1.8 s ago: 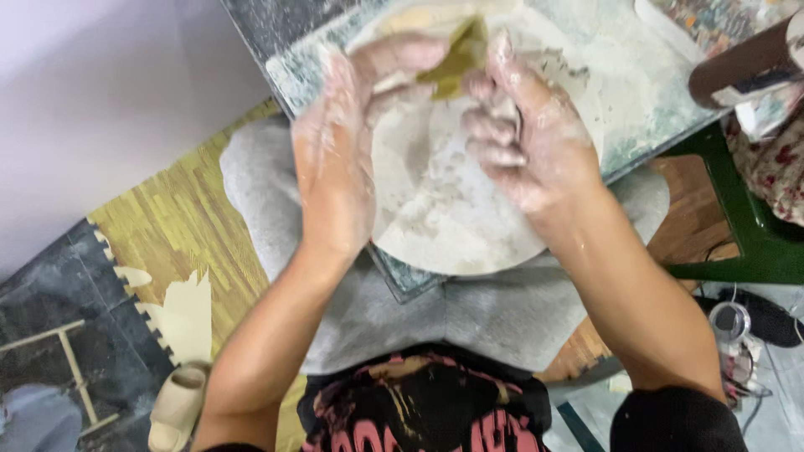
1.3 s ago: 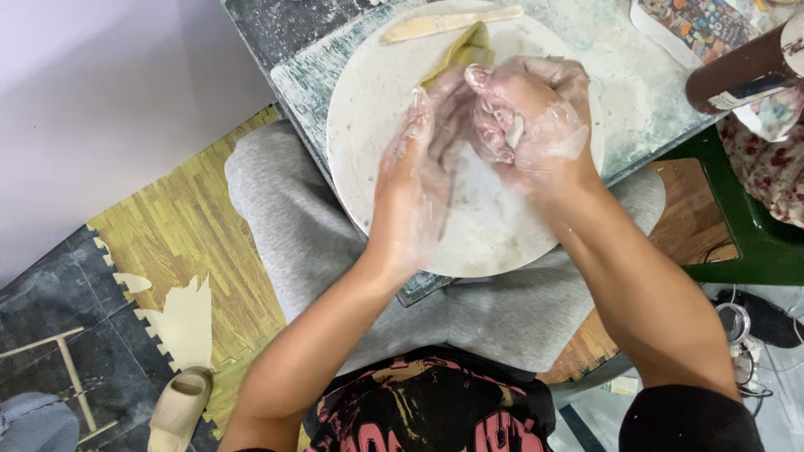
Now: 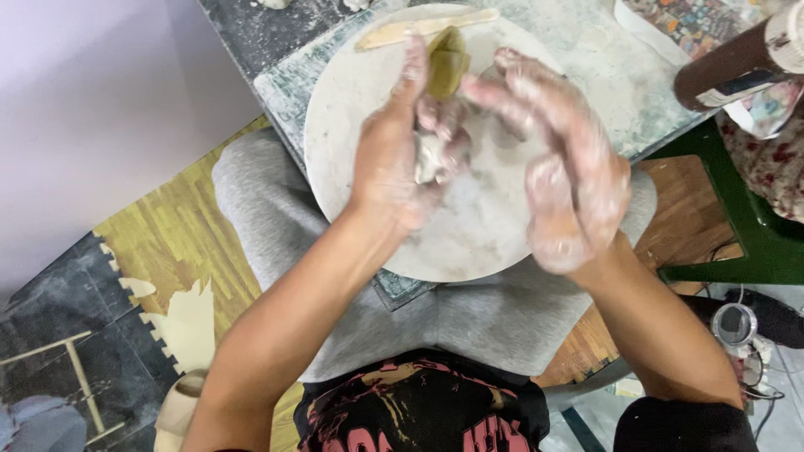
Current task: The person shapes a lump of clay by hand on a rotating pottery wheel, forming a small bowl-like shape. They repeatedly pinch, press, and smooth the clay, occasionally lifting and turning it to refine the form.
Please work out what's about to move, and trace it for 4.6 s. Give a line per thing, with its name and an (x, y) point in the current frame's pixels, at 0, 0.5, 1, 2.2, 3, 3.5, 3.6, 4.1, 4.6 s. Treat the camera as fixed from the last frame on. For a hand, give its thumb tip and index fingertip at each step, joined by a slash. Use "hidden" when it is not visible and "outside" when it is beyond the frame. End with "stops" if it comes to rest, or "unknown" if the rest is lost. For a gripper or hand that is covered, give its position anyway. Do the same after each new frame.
pale grey clay lump: (431, 153) (445, 132) (478, 149) (435, 156) (419, 169) (460, 146) (442, 147) (460, 165) (469, 184)
left hand: (400, 46)/(417, 118) (380, 76)/(416, 100) (327, 91)/(423, 50) (392, 81)/(450, 93) (404, 78)/(414, 142) (432, 104)/(471, 112) (425, 102)/(463, 117) (462, 125)/(475, 79) (469, 152)/(474, 90)
right hand: (515, 157)/(503, 80) (477, 111)/(470, 40) (464, 124)/(468, 102) (458, 123)/(480, 66) (449, 174)/(454, 129) (527, 122)/(503, 77) (536, 128)/(508, 90) (481, 117)/(487, 28) (539, 102)/(460, 25)

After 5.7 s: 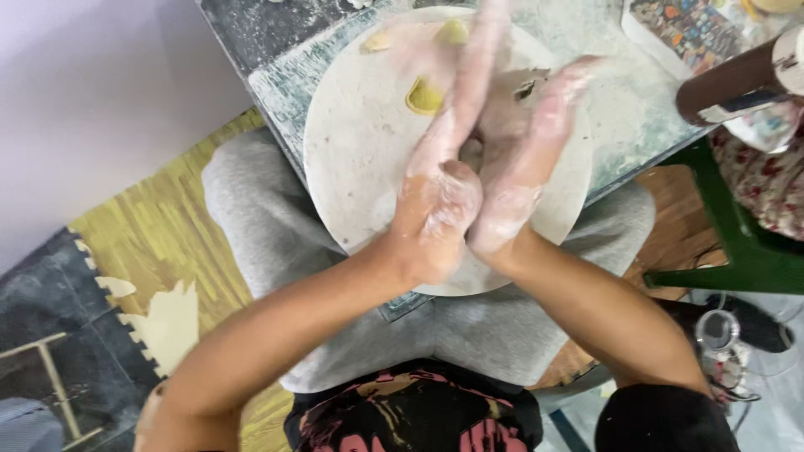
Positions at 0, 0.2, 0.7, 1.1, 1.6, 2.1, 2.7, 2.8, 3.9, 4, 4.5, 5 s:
pale grey clay lump: (471, 153) (452, 152) (402, 150) (432, 172) (449, 200) (554, 124) (541, 137) (542, 140) (408, 164) (405, 164) (415, 139) (426, 154)
left hand: (455, 173)/(455, 77) (426, 112)/(449, 68) (372, 51)/(388, 140) (404, 59)/(469, 94) (371, 79)/(444, 93) (355, 94)/(430, 93) (376, 150)/(421, 116) (379, 153)/(423, 119) (393, 80)/(434, 83) (391, 72)/(438, 92) (354, 23)/(376, 118) (389, 32)/(397, 131)
right hand: (535, 150)/(550, 58) (602, 118)/(609, 32) (500, 183)/(481, 141) (421, 234)/(446, 138) (440, 218)/(445, 153) (602, 63)/(539, 106) (561, 64)/(553, 158) (551, 74)/(553, 161) (422, 215)/(458, 115) (407, 253)/(446, 136) (386, 326)/(421, 205) (488, 226)/(503, 175)

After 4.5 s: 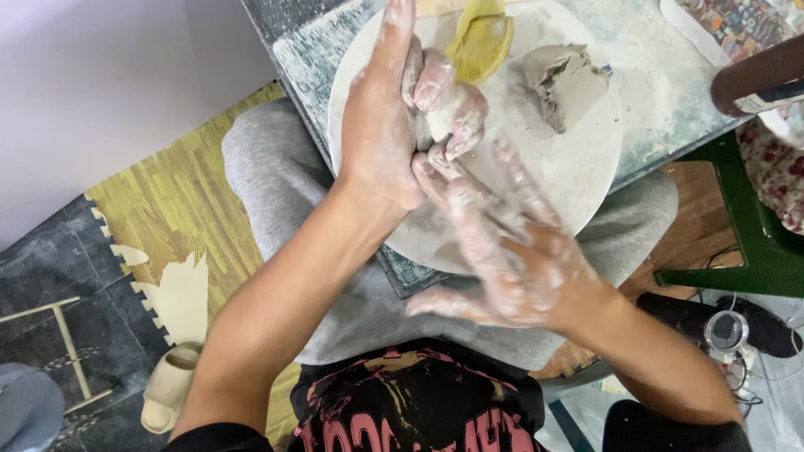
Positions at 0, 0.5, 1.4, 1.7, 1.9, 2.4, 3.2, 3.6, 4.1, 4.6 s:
pale grey clay lump: (442, 118) (453, 134) (521, 133) (531, 160) (543, 172) (542, 143) (480, 161) (472, 161) (487, 151) (497, 166)
left hand: outside/(403, 95) (425, 1)/(424, 109) (459, 140)/(505, 130) (331, 72)/(412, 34) (366, 89)/(450, 84) (492, 172)/(497, 123) (465, 189)/(475, 148) (466, 182)/(476, 140) (467, 182)/(473, 152) (470, 182)/(473, 132)
right hand: (402, 309)/(452, 183) (515, 210)/(536, 157) (611, 51)/(505, 61) (579, 81)/(538, 134) (627, 63)/(575, 165) (644, 58)/(558, 150) (456, 198)/(486, 106) (452, 209)/(485, 98) (476, 194)/(497, 140) (481, 184)/(498, 140)

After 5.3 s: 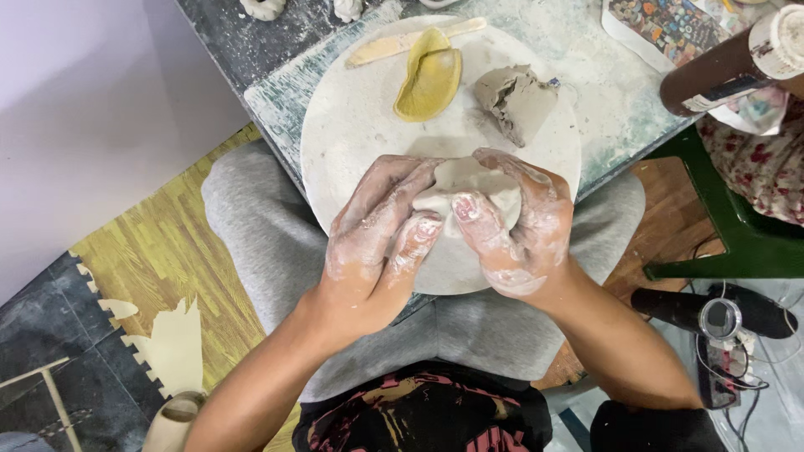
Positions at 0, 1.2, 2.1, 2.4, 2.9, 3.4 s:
pale grey clay lump: (470, 193) (455, 218) (504, 164) (505, 186) (511, 197) (514, 193)
small pale clay piece: hidden hidden (383, 166) (386, 156) (402, 162) (406, 159)
left hand: (432, 224)/(434, 175) (423, 222)/(436, 194) (383, 186)/(375, 135) (387, 170)/(383, 112) (398, 171)/(395, 130) (414, 185)/(406, 141)
right hand: (462, 202)/(475, 160) (443, 207)/(436, 216) (491, 175)/(480, 183) (485, 205)/(471, 163) (478, 210)/(475, 185) (489, 193)/(475, 184)

